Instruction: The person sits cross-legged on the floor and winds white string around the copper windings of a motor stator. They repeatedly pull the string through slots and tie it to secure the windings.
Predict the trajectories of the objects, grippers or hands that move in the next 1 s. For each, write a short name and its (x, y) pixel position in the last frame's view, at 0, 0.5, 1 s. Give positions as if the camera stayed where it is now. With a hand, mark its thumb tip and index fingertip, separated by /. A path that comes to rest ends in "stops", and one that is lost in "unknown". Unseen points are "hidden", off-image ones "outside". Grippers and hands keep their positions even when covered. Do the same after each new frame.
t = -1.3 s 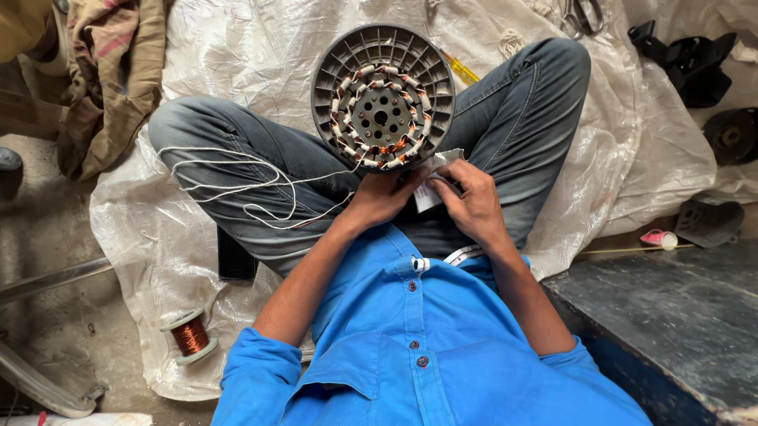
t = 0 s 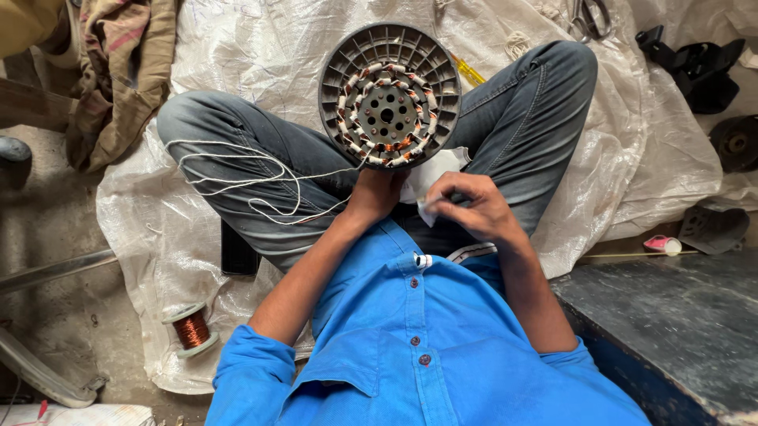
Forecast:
left hand: (404, 172)/(405, 160) (401, 182)/(390, 173) (395, 184)/(386, 183)
right hand: (432, 207)/(431, 200) (436, 186)/(432, 175) (429, 196)/(423, 185)

